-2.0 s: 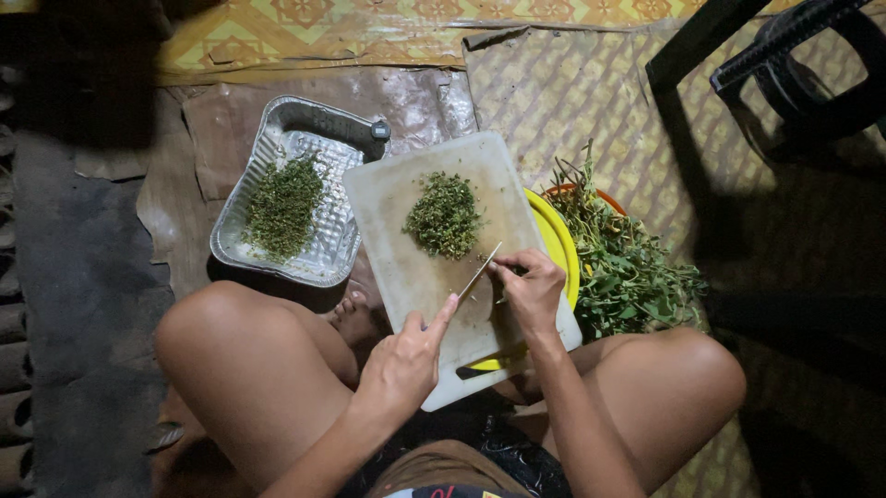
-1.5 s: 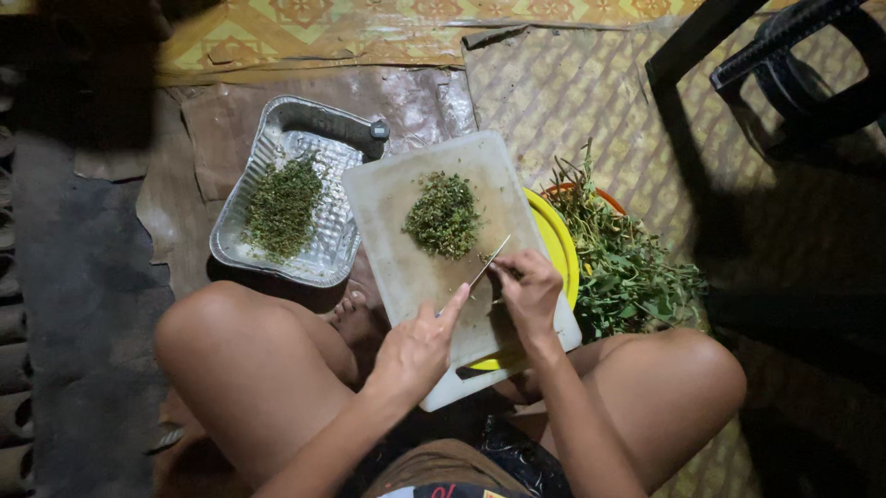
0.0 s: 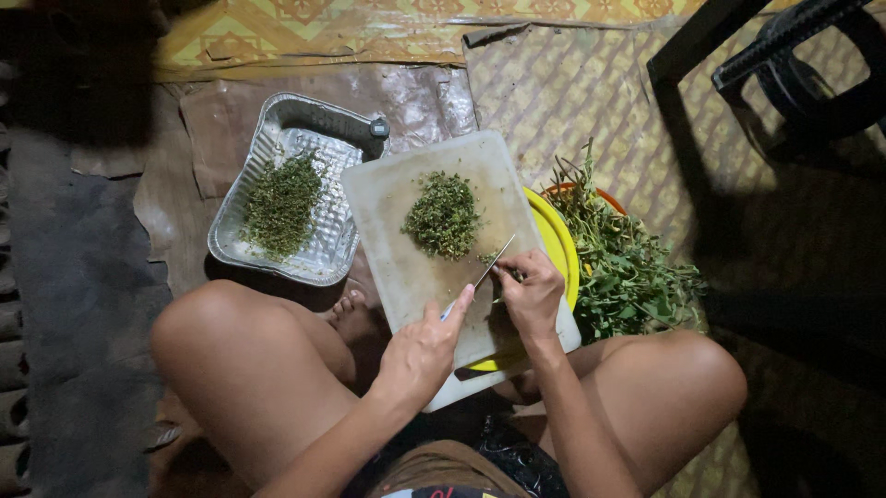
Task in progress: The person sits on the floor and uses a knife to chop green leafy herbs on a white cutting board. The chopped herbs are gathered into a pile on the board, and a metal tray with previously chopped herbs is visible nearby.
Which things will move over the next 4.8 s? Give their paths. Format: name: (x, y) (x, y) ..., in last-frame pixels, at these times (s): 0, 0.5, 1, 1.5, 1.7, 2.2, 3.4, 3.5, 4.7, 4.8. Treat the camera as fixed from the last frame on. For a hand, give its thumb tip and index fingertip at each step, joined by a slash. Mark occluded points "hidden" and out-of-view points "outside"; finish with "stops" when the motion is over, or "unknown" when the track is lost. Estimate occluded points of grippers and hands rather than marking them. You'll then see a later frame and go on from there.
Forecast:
blue-handled knife: (479, 281) (464, 298) (476, 283) (466, 297) (467, 299) (479, 284) (480, 285) (476, 287) (478, 289) (471, 293)
left hand: (441, 334)/(466, 284) (420, 355)/(450, 304) (436, 337)/(464, 287) (422, 354)/(453, 303) (423, 356)/(453, 305) (439, 340)/(466, 290) (439, 337)/(467, 288) (436, 340)/(462, 290) (434, 344)/(463, 294) (428, 351)/(456, 300)

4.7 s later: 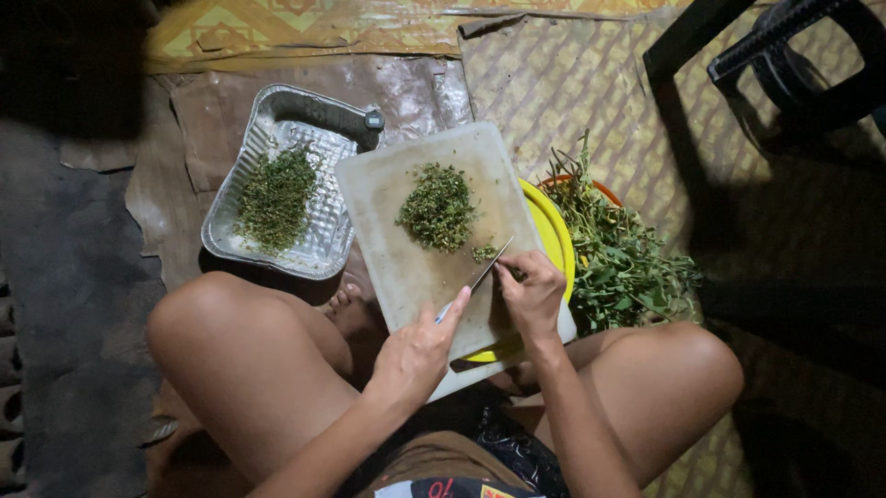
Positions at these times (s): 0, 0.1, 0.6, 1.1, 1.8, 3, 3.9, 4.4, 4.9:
left hand: (433, 339)/(461, 289) (427, 345)/(455, 294) (436, 342)/(464, 289) (429, 354)/(458, 301) (430, 353)/(457, 302) (432, 358)/(462, 303) (440, 348)/(467, 297) (434, 357)/(464, 304) (447, 350)/(473, 296)

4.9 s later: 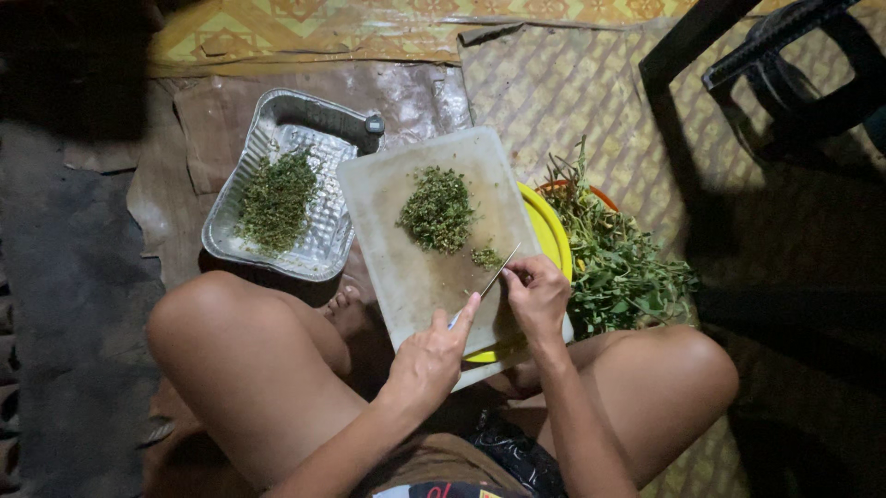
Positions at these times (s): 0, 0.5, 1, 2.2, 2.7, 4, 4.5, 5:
blue-handled knife: (483, 290) (476, 301) (481, 294) (475, 301) (483, 295) (432, 276) (439, 273) (439, 273)
small bunch of green herb stems: (514, 273) (513, 272) (510, 274) (512, 274) (512, 275) (525, 262) (534, 249) (563, 245)
left hand: (445, 349)/(471, 295) (433, 358)/(463, 304) (439, 351)/(467, 296) (433, 357)/(461, 304) (444, 345)/(470, 297) (439, 329)/(451, 287) (379, 481)/(389, 458) (295, 479)/(287, 469)
right hand: (505, 269)/(511, 264) (507, 267)/(513, 261) (507, 274)/(510, 266) (508, 271)/(513, 265) (509, 271)/(513, 263) (520, 262)/(527, 260) (526, 251)/(532, 245) (556, 249)/(561, 240)

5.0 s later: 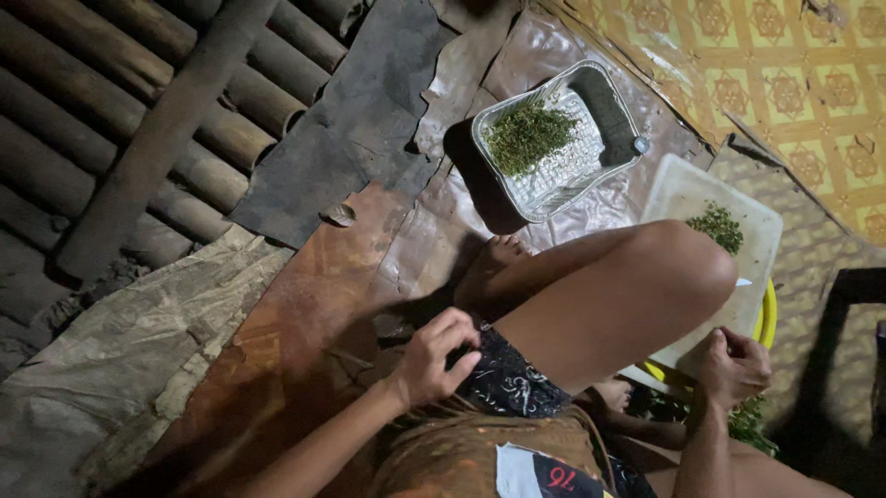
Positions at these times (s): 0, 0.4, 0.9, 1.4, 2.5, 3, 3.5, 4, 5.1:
blue-handled knife: (741, 282) (741, 282) (741, 282) (741, 282) (741, 282) (741, 282) (741, 282) (775, 299) (803, 324)
left hand: (475, 355)/(470, 343) (514, 382)/(513, 335) (499, 395)/(492, 356) (508, 402)/(502, 352) (523, 400)/(521, 335) (510, 390)/(497, 355) (692, 373)/(698, 357) (637, 311)/(657, 293) (640, 348)/(677, 325)
right hand: (718, 338)/(727, 334) (721, 339)/(731, 335) (720, 336)/(728, 333) (718, 337)/(728, 334) (714, 330)/(723, 327) (714, 327)/(723, 325) (717, 329)/(725, 326) (710, 323)/(720, 319) (712, 318)/(721, 316)

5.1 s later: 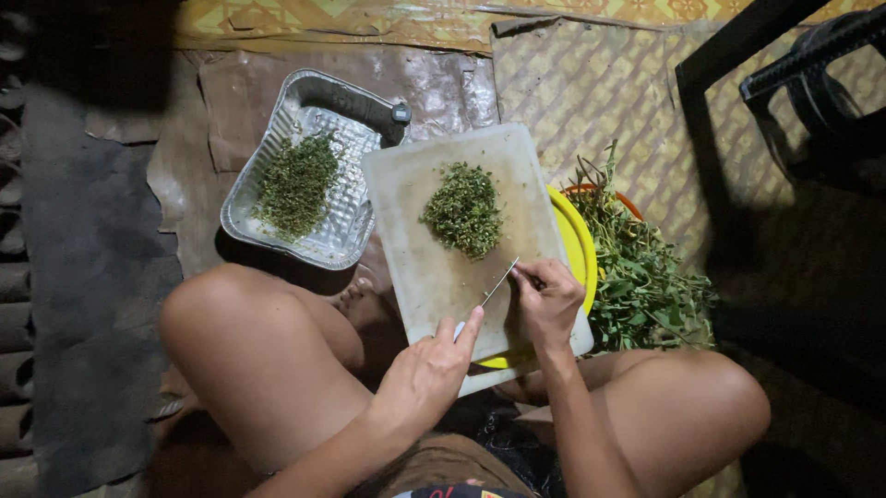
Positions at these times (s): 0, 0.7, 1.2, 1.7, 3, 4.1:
blue-handled knife: (485, 302) (487, 296) (498, 287) (487, 305) (501, 289) (489, 306)
left hand: (446, 355)/(471, 309) (450, 349)/(473, 305) (465, 337)/(484, 296) (450, 353)/(471, 310) (468, 334)/(488, 297) (449, 357)/(474, 313)

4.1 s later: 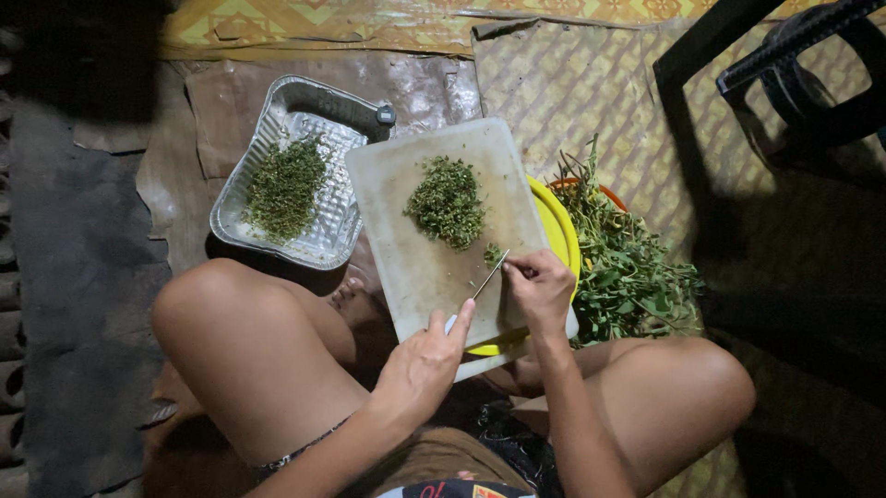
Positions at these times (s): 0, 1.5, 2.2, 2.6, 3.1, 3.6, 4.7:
blue-handled knife: (476, 295) (492, 281) (489, 288) (482, 296) (493, 284) (483, 299) (494, 288)
left hand: (440, 348)/(464, 303) (462, 331)/(481, 289) (457, 338)/(476, 298) (444, 349)/(469, 305) (461, 334)/(481, 293) (444, 351)/(469, 305) (463, 337)/(480, 295)

